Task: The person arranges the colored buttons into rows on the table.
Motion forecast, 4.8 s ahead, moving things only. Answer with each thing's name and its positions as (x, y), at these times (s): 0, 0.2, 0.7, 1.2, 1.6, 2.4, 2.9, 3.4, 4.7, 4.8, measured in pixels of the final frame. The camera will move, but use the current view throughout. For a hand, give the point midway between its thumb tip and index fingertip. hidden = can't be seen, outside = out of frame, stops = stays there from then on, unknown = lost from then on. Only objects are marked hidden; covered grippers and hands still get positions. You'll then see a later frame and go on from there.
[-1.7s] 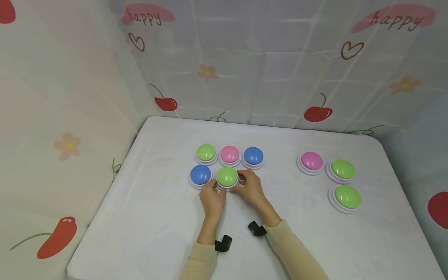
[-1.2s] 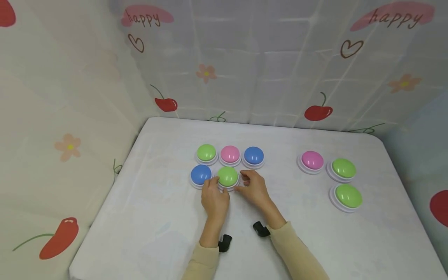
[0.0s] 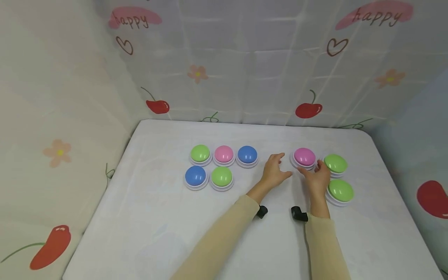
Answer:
magenta-pink button with white base: (304, 158) (304, 158) (303, 158) (298, 161) (289, 161) (273, 160) stops
left hand: (290, 162) (289, 164) (286, 166) (286, 164) (281, 164) (267, 166) (269, 167) (269, 167) (302, 196) (305, 200)
right hand: (312, 164) (311, 162) (308, 162) (304, 165) (295, 165) (279, 162) (278, 161) (278, 160) (337, 186) (351, 189)

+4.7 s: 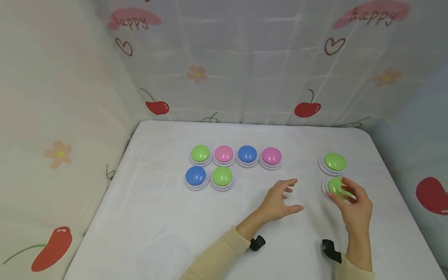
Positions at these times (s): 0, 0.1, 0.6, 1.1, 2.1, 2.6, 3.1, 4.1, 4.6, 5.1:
green button with white base: (338, 189) (338, 189) (338, 189) (339, 189) (310, 189) (283, 187) (259, 179) (249, 177) stops
left hand: (302, 194) (306, 198) (310, 204) (307, 203) (295, 188) (275, 189) (251, 184) (246, 183) stops
right hand: (337, 184) (351, 187) (350, 192) (344, 192) (315, 190) (287, 189) (263, 181) (254, 177) (253, 178) (263, 180)

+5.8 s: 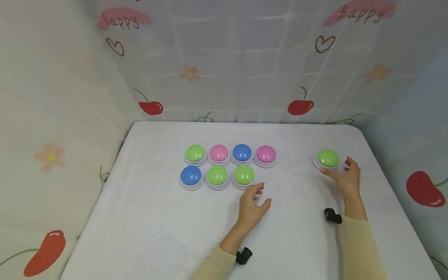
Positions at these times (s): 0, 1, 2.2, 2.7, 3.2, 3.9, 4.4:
green button with white base: (327, 159) (326, 161) (295, 178) (280, 179) (274, 177) (271, 177) (270, 178)
left hand: (269, 191) (279, 189) (289, 181) (275, 182) (271, 184) (270, 190) (270, 189)
right hand: (338, 163) (332, 164) (299, 181) (285, 181) (280, 178) (276, 178) (276, 179)

